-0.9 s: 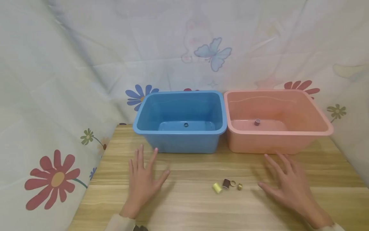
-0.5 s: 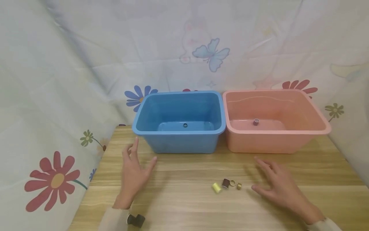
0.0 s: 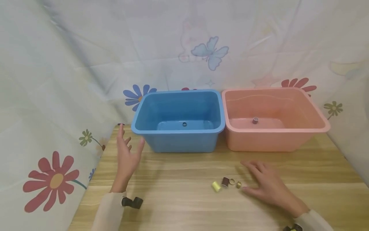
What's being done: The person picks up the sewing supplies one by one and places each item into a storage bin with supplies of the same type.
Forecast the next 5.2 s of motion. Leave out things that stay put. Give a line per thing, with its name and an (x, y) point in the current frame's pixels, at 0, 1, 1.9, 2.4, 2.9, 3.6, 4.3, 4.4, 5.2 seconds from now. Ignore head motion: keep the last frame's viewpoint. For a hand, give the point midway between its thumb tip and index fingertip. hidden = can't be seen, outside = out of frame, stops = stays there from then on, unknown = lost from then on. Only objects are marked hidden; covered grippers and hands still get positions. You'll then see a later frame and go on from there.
wide gold thimble ring: (239, 185) (239, 180) (240, 176) (240, 170) (237, 165) (234, 145) (227, 118) (226, 114) (211, 96)
left hand: (131, 131) (138, 127) stops
right hand: (237, 174) (232, 179) (233, 177) (233, 170) (231, 165) (227, 147) (221, 121) (221, 117) (206, 99)

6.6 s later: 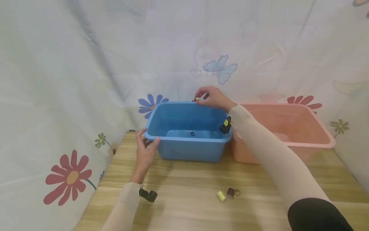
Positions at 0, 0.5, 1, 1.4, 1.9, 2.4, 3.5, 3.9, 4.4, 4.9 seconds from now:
wide gold thimble ring: (197, 99) (196, 102) (196, 103) (204, 137) hidden hidden hidden hidden hidden hidden
right hand: (192, 101) (192, 104) (191, 105) (191, 102) (190, 103) (191, 101) (199, 105) (204, 107) (213, 111) (224, 119)

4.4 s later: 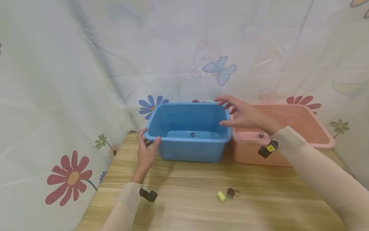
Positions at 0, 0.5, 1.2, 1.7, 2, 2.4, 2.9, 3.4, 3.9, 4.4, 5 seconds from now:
right hand: (213, 112) (223, 121) (237, 137) (240, 154) (239, 160) (237, 168) (237, 176) (233, 185) stops

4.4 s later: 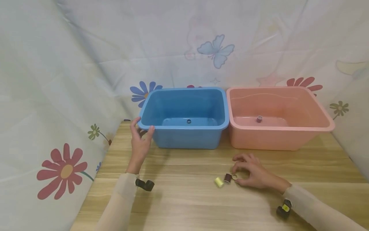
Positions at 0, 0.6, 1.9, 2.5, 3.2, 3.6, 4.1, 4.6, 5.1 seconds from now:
thin gold thimble ring: (235, 177) (236, 176) (232, 166) (228, 162) (223, 152) (217, 140) (210, 124) (204, 110) (198, 102)
right hand: (229, 176) (231, 175) (227, 165) (224, 161) (219, 152) (213, 141) (205, 126) (199, 112) (195, 104)

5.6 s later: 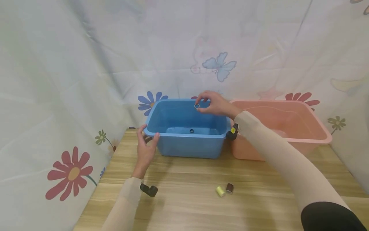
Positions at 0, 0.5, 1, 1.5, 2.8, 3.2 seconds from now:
thin gold thimble ring: (197, 106) (192, 102) (191, 101) (191, 107) hidden hidden
right hand: (193, 107) (188, 103) (187, 103) (187, 103) (190, 99) (195, 102)

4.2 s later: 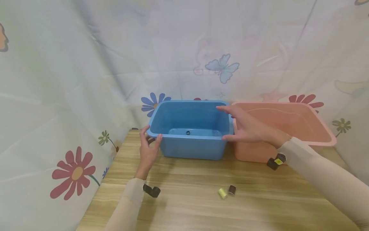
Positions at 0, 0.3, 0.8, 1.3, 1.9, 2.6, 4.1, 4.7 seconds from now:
right hand: (215, 124) (221, 131) (227, 142) (229, 154) (226, 170) (226, 182) (226, 187) (228, 184)

